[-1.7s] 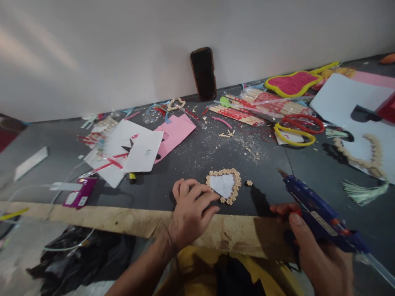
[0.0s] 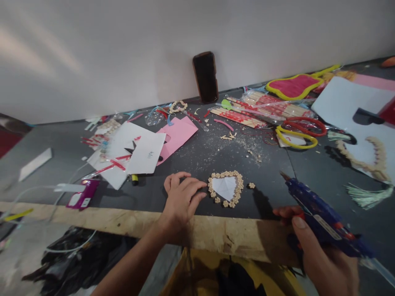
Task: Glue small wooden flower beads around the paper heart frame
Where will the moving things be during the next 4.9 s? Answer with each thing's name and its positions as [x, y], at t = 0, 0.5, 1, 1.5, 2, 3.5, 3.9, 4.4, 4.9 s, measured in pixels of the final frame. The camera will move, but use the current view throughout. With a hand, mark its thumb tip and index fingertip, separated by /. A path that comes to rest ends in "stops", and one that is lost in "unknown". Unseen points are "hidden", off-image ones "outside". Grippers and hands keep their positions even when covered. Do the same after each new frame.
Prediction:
blue hot glue gun: [323, 218] [319, 215] [320, 216] [320, 216] [320, 216] [318, 215] [317, 215] [317, 213] [315, 211]
left hand: [201, 190]/[206, 186] [204, 188]/[206, 191] [207, 192]/[208, 196] [214, 199]/[214, 205] [202, 178]/[220, 174] [225, 209]/[225, 201] [226, 203]/[225, 200] stops
right hand: [294, 214]/[286, 215] [290, 212]/[283, 213] [291, 213]/[284, 212] [291, 212]/[284, 213] [291, 212]/[285, 213] [289, 210]/[282, 211] stops

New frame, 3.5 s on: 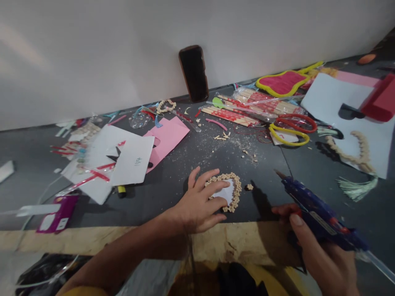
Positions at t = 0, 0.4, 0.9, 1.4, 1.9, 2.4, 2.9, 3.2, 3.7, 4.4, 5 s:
left hand: [224, 215]/[224, 206] [224, 208]/[224, 204] [225, 208]/[226, 205] [225, 209]/[226, 204] [226, 209]/[226, 207] [227, 213]/[225, 205] [218, 205]/[218, 203] [220, 204]/[220, 202] [215, 205]/[217, 197] [214, 200]/[215, 199] [218, 203]/[218, 198]

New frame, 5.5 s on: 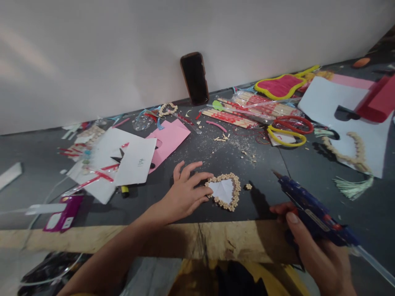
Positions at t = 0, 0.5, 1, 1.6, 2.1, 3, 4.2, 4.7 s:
small wooden flower bead: [249, 187] [249, 187] [249, 187] [249, 187] [249, 187] [249, 187] [199, 181] [206, 180]
left hand: [206, 194]/[210, 193] [210, 197]/[213, 192] [205, 187]/[209, 189] [202, 186]/[207, 186] [203, 182]/[205, 184] [204, 181]/[207, 183] [195, 181]/[196, 182] [202, 179]/[202, 181]

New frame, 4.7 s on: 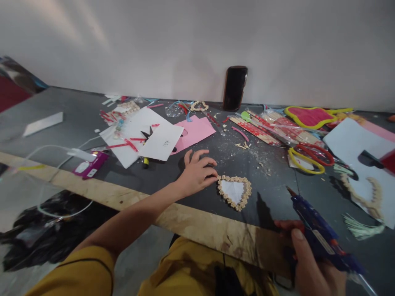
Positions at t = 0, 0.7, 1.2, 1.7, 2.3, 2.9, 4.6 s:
left hand: [216, 176]/[215, 178] [215, 176]/[217, 178] [215, 176]/[217, 178] [216, 192]/[218, 191] [221, 196]/[224, 195] [224, 201]/[228, 197] [203, 192]/[206, 181]

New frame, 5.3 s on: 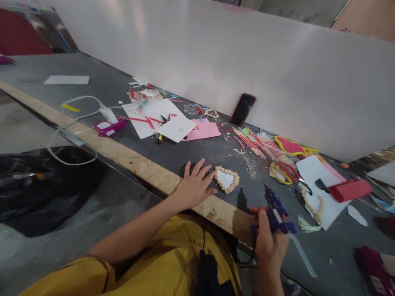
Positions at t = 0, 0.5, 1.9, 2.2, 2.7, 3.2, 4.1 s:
blue hot glue gun: [277, 212] [277, 209] [283, 195] [283, 197] [282, 199] stops
small wooden flower bead: hidden hidden [219, 182] [219, 182] [219, 182] [213, 178] [205, 183]
left hand: [216, 189]/[215, 173] [208, 178]/[214, 170] [215, 171]/[218, 171] [215, 179]/[218, 177] [217, 184]/[220, 181] [212, 179]/[214, 179] [213, 167]/[214, 168]
right hand: [262, 207]/[256, 210] [263, 206]/[257, 209] [270, 191]/[266, 201] [269, 192]/[266, 202] [268, 196]/[265, 204] [269, 195]/[264, 203] [266, 197]/[264, 203]

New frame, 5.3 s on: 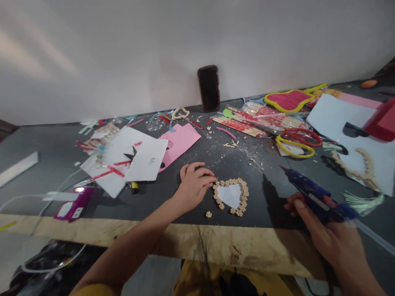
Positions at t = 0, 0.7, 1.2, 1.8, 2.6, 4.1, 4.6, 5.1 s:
blue hot glue gun: [315, 197] [316, 195] [300, 175] [291, 180] stops
left hand: [209, 181]/[217, 182] [208, 181]/[219, 180] [210, 183]/[217, 179] [202, 187]/[215, 183] [210, 185]/[215, 183] [207, 184]/[213, 188] [211, 188]/[215, 185] [207, 182]/[217, 182]
right hand: [293, 198]/[293, 202] [292, 196]/[293, 198] [288, 183]/[302, 172] [252, 181]/[242, 173] [227, 183]/[223, 175] [223, 182]/[220, 179] [223, 183]/[220, 178] [229, 183]/[224, 177]

